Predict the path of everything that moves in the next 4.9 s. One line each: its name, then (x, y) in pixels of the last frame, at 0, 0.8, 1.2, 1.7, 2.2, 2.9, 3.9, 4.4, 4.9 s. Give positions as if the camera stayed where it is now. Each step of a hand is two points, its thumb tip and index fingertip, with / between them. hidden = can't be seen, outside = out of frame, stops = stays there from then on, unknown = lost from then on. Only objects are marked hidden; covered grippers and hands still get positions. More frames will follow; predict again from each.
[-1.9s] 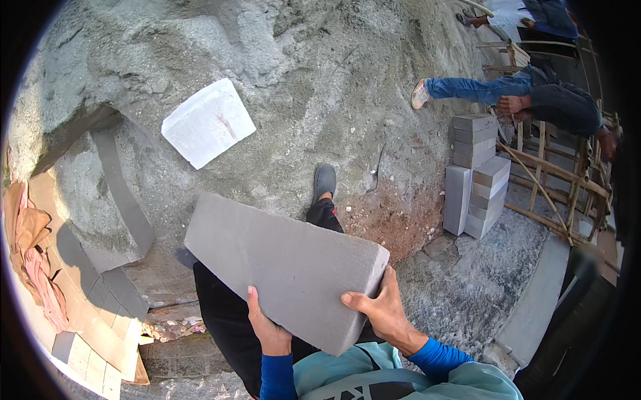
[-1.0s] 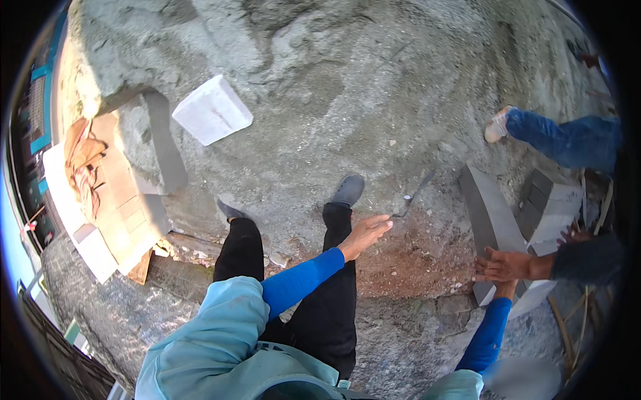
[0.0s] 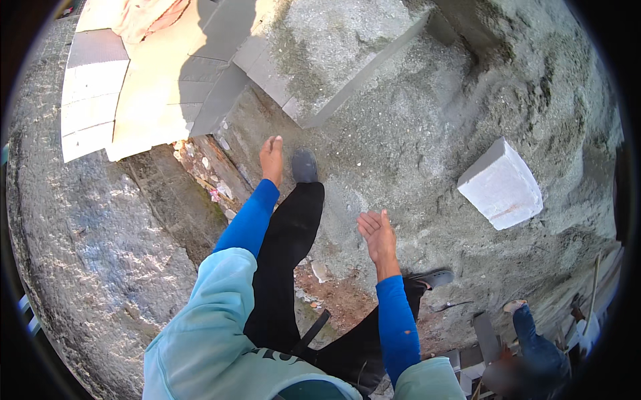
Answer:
gray concrete block: (366, 70) (371, 87) (375, 85) (366, 99) (397, 220) (475, 393) (498, 375) (501, 366) (508, 353)
left hand: (284, 137)/(280, 137) (326, 130)/(331, 148) (332, 130)/(343, 137) (333, 167)/(332, 175) (244, 241)/(283, 241) (353, 349)/(357, 326) (481, 360)/(472, 353) (487, 371)/(483, 365) (354, 164)/(355, 163)
right hand: (387, 212)/(370, 214) (375, 146)/(358, 144) (331, 144)/(373, 152) (359, 169)/(393, 180) (362, 261)/(360, 254) (434, 373)/(401, 358) (479, 374)/(469, 367) (470, 392)/(463, 381) (417, 256)/(412, 253)

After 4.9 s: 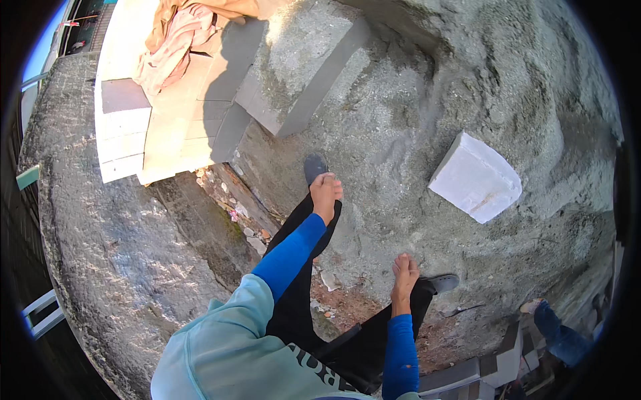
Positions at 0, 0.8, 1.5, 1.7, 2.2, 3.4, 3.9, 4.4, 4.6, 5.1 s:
gray concrete block: (319, 75) (321, 81) (338, 84) (331, 98) (323, 154) (463, 380) (492, 360) (504, 356) (508, 348) hidden
left hand: (334, 177)/(337, 176) (277, 128)/(285, 136) (305, 144)/(315, 145) (298, 153)/(311, 157) (256, 208)/(278, 214) (457, 358)/(447, 357) (497, 362)/(492, 345) (495, 376)/(501, 362) (453, 289)/(451, 279) (254, 115)/(260, 119)
right hand: (404, 255)/(402, 254) (315, 133)/(303, 139) (298, 136)/(334, 138) (308, 149)/(340, 158) (343, 181)/(343, 189) outside/(435, 396) (494, 376)/(488, 368) (498, 383)/(493, 386) (499, 351)/(494, 349) (283, 121)/(296, 129)

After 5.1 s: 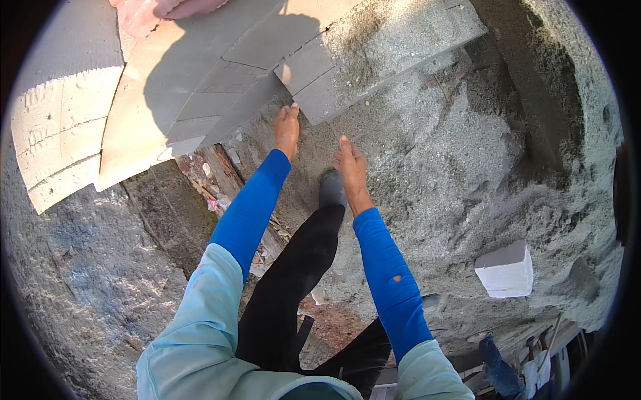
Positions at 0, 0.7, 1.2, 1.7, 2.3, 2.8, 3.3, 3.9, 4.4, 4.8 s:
gray concrete block: (391, 65) (401, 92) (395, 94) (409, 119) (423, 175) outside outside outside (450, 382) (465, 391)
left hand: (295, 105)/(296, 110) (323, 137)/(328, 144) (334, 129)/(340, 133) (343, 177)/(323, 174) (358, 114)/(358, 130) (346, 377)/(347, 352) (437, 378)/(427, 374) (446, 389)/(443, 377) (443, 358)/(438, 352) (378, 229)/(374, 224)
right hand: (347, 141)/(348, 146) (347, 132)/(357, 154) (337, 129)/(371, 148) (388, 177)/(387, 182) (428, 204)/(391, 194) outside/(371, 382) outside/(417, 397) (443, 398)/(435, 393) (439, 397)/(430, 395) (427, 325)/(422, 322)

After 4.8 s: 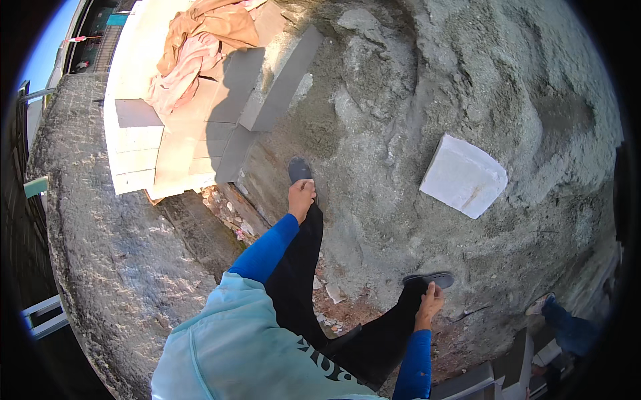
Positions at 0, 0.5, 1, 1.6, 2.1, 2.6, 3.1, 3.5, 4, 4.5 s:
gray concrete block: (283, 80) (283, 80) (279, 83) (278, 83) (281, 86) (300, 92) (286, 94) (262, 130) (273, 167) (450, 379)
left hand: (313, 182)/(315, 184) (252, 118)/(258, 127) (253, 122)/(263, 132) (248, 122)/(257, 126) (248, 125)/(262, 126) (272, 137)/(286, 138) (260, 139)/(270, 147) (211, 131)/(226, 144) (234, 155)/(256, 163) (415, 339)/(408, 338)
right hand: (434, 285)/(434, 288) (264, 112)/(280, 119) (249, 111)/(268, 119) (253, 113)/(273, 115) (274, 117)/(295, 121) (268, 123)/(301, 122) (271, 123)/(297, 129) (281, 126)/(283, 139) (304, 184)/(297, 194) (428, 397)/(411, 379)

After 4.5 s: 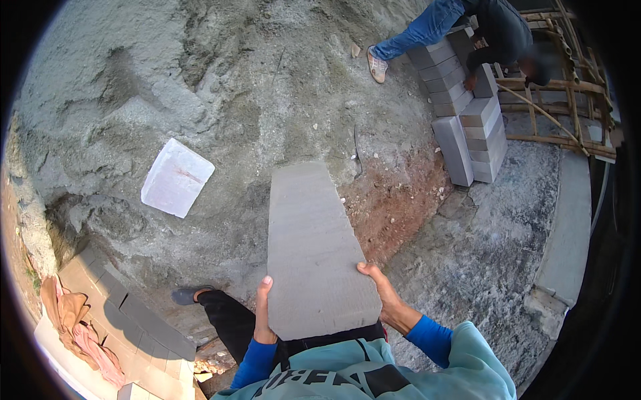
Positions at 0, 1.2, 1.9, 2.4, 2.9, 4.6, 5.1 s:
gray concrete block: (316, 252) (426, 106) (414, 112) hidden hidden hidden hidden
bunch of pink and tan cloths: (78, 330) (78, 330) (78, 330) (78, 330) (78, 330) (84, 333) (88, 349)
left hand: (265, 277)/(286, 272) (428, 124)/(411, 124) (212, 275)/(207, 281) (235, 344)/(236, 346) (255, 378)/(257, 375) (239, 374)/(243, 366) (224, 310)/(228, 297)
right hand: (359, 264)/(344, 269) (442, 95)/(465, 119) (448, 100)/(459, 114) (252, 233)/(256, 212) (118, 305)/(106, 280) (98, 348)/(89, 344) (84, 357)/(79, 353)

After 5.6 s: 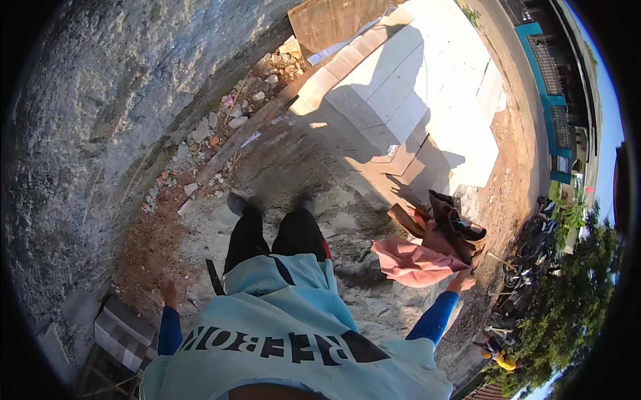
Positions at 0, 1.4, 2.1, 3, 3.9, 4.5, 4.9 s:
bunch of pink and tan cloths: (431, 245) (361, 153) (202, 149) stops
gray concrete block: (379, 70) (379, 70) (379, 70) (379, 70) (391, 75) (385, 68) (381, 76)
left hand: (168, 280)/(169, 279) (182, 289)/(184, 290) (224, 299)/(227, 301) (252, 175)/(249, 171) (334, 97)/(339, 119) (324, 94)/(335, 101) (328, 95)/(337, 105)
right hand: (462, 268)/(460, 271) (382, 186)/(385, 183) (196, 223)/(191, 207) (352, 239)/(350, 246) (359, 79)/(381, 70) (355, 69)/(380, 60) (383, 58)/(414, 60)

